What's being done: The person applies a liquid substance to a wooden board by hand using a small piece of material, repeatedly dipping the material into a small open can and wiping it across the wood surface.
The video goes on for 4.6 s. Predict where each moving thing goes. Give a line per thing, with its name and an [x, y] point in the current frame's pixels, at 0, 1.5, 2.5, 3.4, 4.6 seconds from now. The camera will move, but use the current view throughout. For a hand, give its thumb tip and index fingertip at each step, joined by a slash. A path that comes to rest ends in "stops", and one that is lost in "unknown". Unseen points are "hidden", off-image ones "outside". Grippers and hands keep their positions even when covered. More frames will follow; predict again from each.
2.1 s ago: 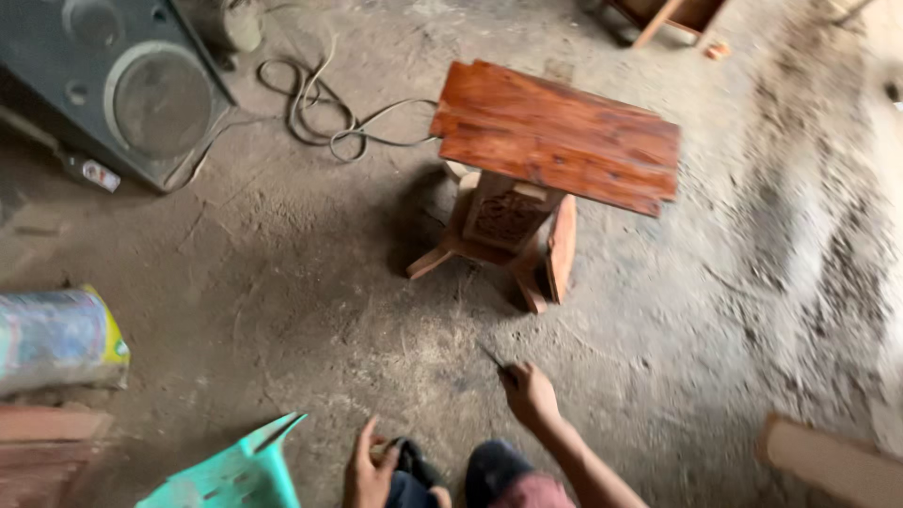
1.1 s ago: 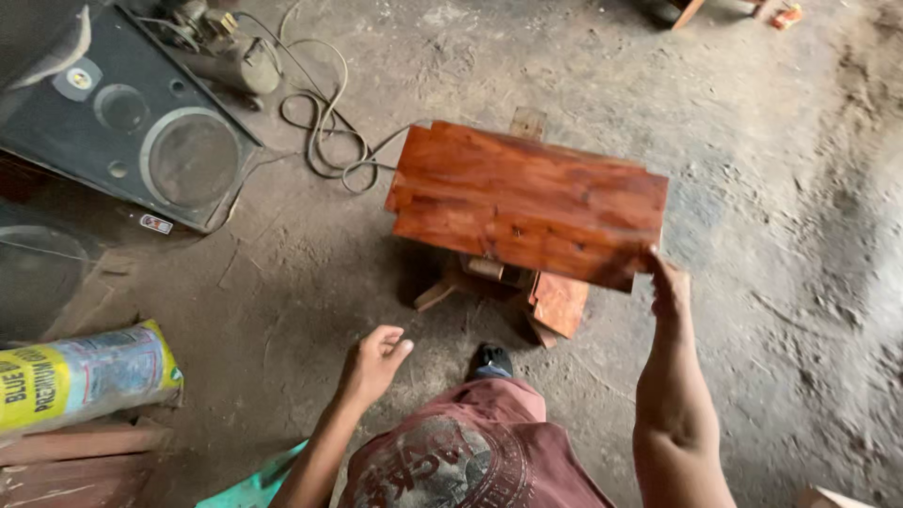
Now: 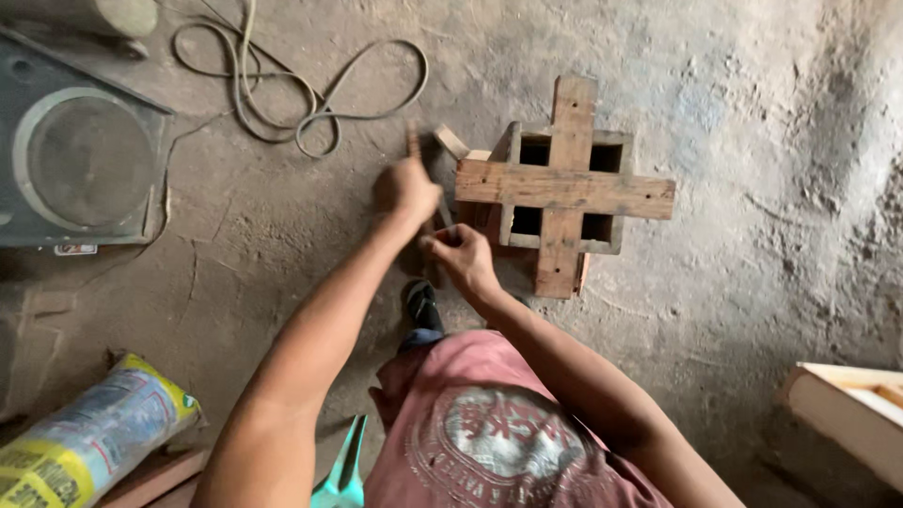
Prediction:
glossy dark red notched board: [427, 198] [429, 217] [426, 270] stops
dark-handled knife: hidden [528, 252] [486, 256] [35, 262] [662, 400]
left hand: [437, 193]/[422, 185] [477, 294]/[443, 266] [372, 292]/[343, 272] unknown
right hand: [435, 241]/[446, 242] [541, 260]/[567, 224] [486, 269]/[486, 255] [57, 270]/[59, 257] [637, 394]/[642, 394]

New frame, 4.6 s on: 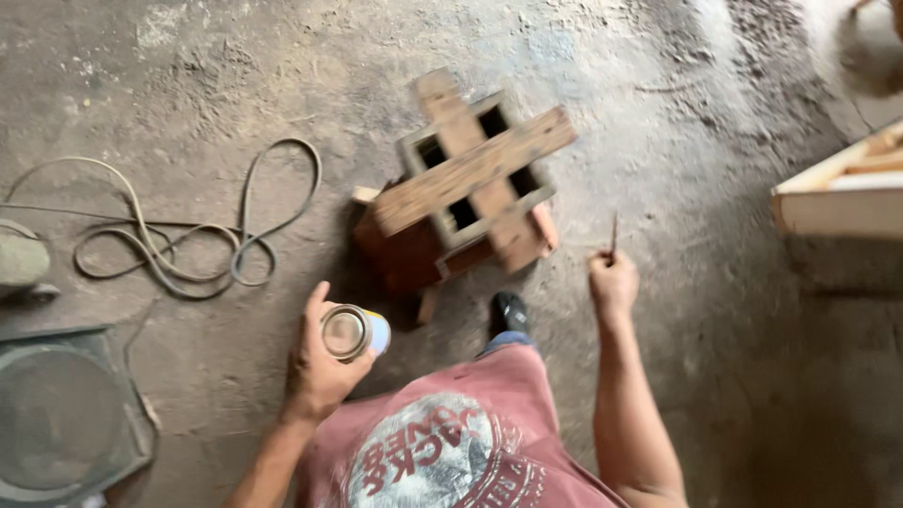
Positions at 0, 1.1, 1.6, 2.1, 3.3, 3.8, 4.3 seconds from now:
smaller reddish wooden board: [545, 229] [548, 191] [607, 229] [510, 287] [433, 267] stops
notched reddish board with pale streak: hidden [499, 223] [499, 223] [499, 223] [499, 223] [516, 216] [576, 160]
dark-handled knife: [612, 247] [580, 187] [636, 221] [523, 292] [536, 258] [508, 234] [625, 110]
small tin can: [356, 333] [416, 334] [351, 407] [306, 472] [304, 469] [408, 308] [421, 283]
round metal can lid: [344, 333] [408, 341] [341, 415] [298, 479] [293, 479] [399, 318] [420, 282]
left hand: [373, 348]/[324, 286] [434, 351]/[377, 305] [376, 408]/[307, 388] [330, 470]/[264, 459] [327, 467]/[271, 458] [430, 322]/[385, 292] [450, 302]/[412, 263]
right hand: [588, 255]/[597, 252] [576, 196]/[585, 194] [632, 229]/[650, 230] [529, 295]/[537, 289] [513, 276]/[531, 273] [495, 256]/[514, 241] [626, 140]/[635, 141]

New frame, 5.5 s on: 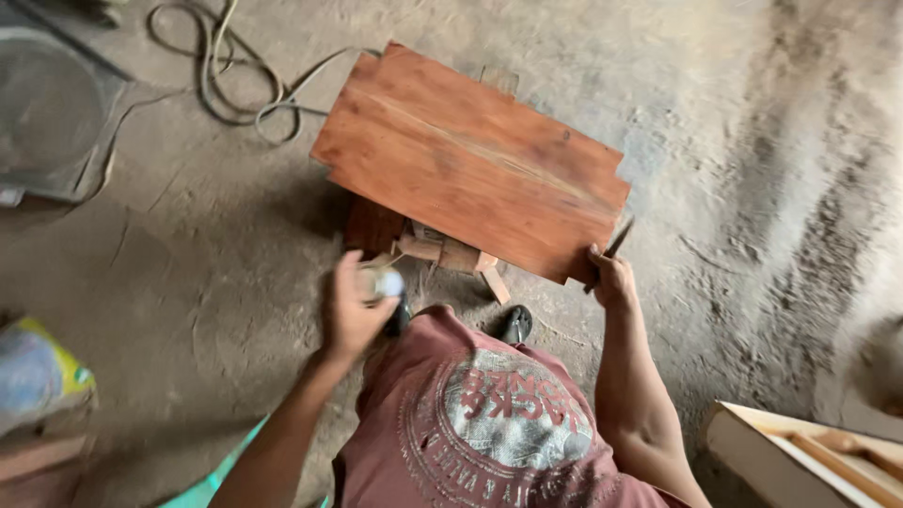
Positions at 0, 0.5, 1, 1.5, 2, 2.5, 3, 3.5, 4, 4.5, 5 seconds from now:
notched reddish board with pale streak: [473, 162] [454, 189] [454, 189] [454, 189] [454, 189] [454, 189] [454, 189] [454, 189] [454, 189] [445, 194] [428, 204]
dark-handled knife: [610, 254] [642, 230] [627, 304] [607, 283] [534, 221] [525, 228] [580, 256] [543, 321] [526, 309] [520, 298] [508, 291]
small tin can: [377, 284] [362, 318] [432, 225] [434, 217] [426, 221] [428, 219] [393, 225] stops
round metal can lid: [367, 285] [357, 323] [430, 222] [431, 213] [421, 216] [426, 217] [392, 204] [327, 202] stops
left hand: [398, 296]/[359, 254] [372, 321]/[308, 295] [452, 250]/[430, 199] [451, 250]/[440, 206] [449, 251]/[440, 217] [453, 250]/[444, 216] [452, 245]/[437, 201] [383, 251]/[367, 205] [435, 269]/[423, 223] [340, 222]/[297, 197] [330, 247]/[285, 221]
right hand: [594, 244]/[589, 249] [620, 237]/[630, 238] [621, 323]/[623, 321] [601, 297]/[604, 291] [516, 217]/[520, 220] [515, 220]/[513, 226] [559, 255]/[565, 253] [548, 333]/[552, 328] [521, 315]/[525, 306] [513, 305]/[516, 295] [507, 296]/[515, 280]

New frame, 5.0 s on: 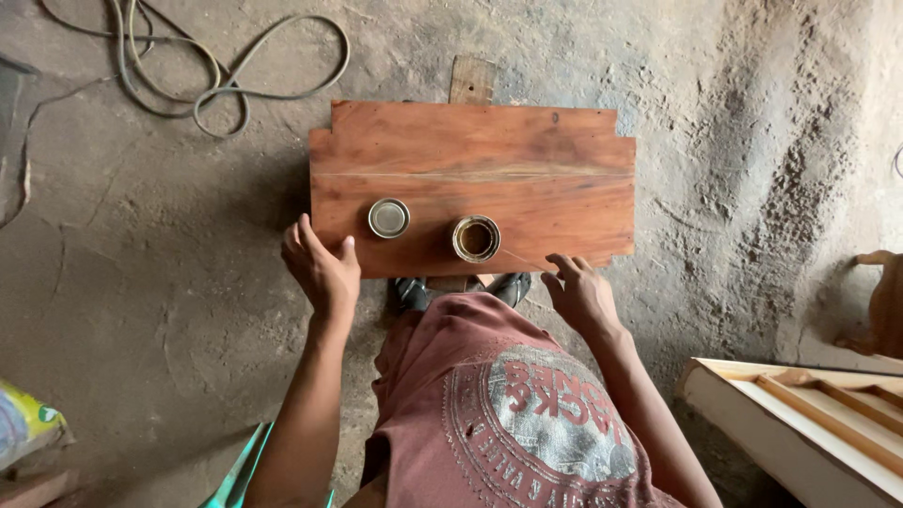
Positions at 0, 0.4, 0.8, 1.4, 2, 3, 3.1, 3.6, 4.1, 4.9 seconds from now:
dark-handled knife: [545, 270] [555, 287] [561, 293] [559, 282] [555, 281] [555, 245] [550, 249] [554, 255] [565, 230] [569, 182]
small tin can: [476, 238] [486, 232] [480, 221] [476, 225] [477, 227] [509, 239] [511, 238] [509, 235] [432, 206] [450, 152]
left hand: [352, 238]/[303, 215] [481, 263]/[454, 202] [475, 259]/[455, 203] [474, 252]/[456, 207] [475, 253]/[457, 206] [496, 255]/[496, 210] [499, 254]/[500, 209] [493, 251]/[487, 209] [448, 215]/[413, 205] [438, 189]/[388, 187]
right hand: [545, 274]/[551, 257] [547, 290]/[553, 269] [554, 294]/[559, 276] [553, 288]/[558, 269] [556, 289]/[559, 270] [545, 257]/[543, 243] [544, 259]/[542, 248] [554, 261]/[556, 261] [572, 236]/[573, 231] [581, 185]/[571, 180]

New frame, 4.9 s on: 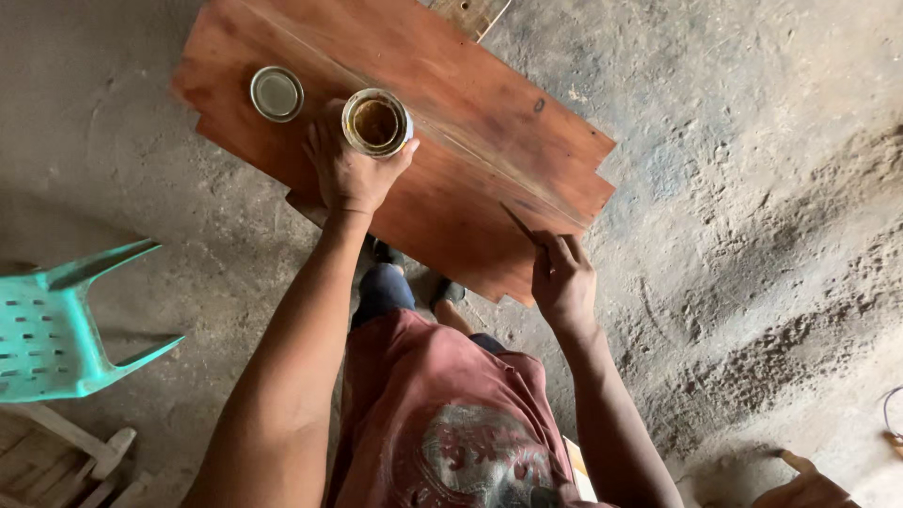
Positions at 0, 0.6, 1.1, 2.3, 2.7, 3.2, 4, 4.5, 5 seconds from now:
dark-handled knife: [533, 237] [540, 218] [536, 214] [508, 209] [517, 209] [568, 214] [556, 209] [530, 219] [525, 203]
right hand: [541, 249]/[536, 236] [531, 221]/[526, 205] [540, 224]/[528, 205] [513, 224]/[496, 200] [508, 219]/[498, 202] [573, 230]/[567, 212] [557, 224]/[551, 207] [544, 233]/[541, 217] [535, 218]/[532, 199]

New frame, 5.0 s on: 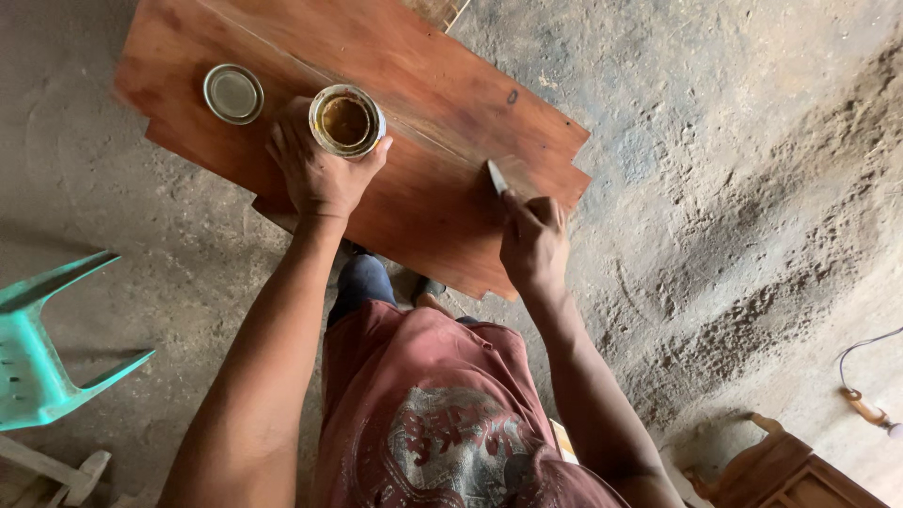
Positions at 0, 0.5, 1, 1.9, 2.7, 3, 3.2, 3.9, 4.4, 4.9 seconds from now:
dark-handled knife: [506, 195] [502, 204] [533, 180] [531, 169] [535, 267] [530, 309] [513, 309] [447, 260] [481, 268] [491, 248]
small tin can: [347, 121] [349, 122] [350, 124] [351, 123] [342, 97] [364, 97] [391, 108] [399, 210] [395, 182] [402, 143]
left hand: [389, 140]/[322, 102] [393, 142]/[322, 103] [391, 143]/[323, 105] [392, 145]/[323, 106] [385, 126]/[324, 83] [398, 134]/[338, 63] [405, 148]/[367, 70] [385, 236]/[394, 182] [391, 213]/[389, 156] [376, 193]/[358, 81]
right hand: [517, 210]/[513, 191] [522, 214]/[515, 196] [527, 198]/[526, 183] [528, 192]/[522, 175] [539, 288]/[537, 269] [524, 313]/[526, 294] [513, 328]/[517, 306] [427, 264]/[426, 246] [486, 279]/[487, 274] [493, 264]/[492, 249]

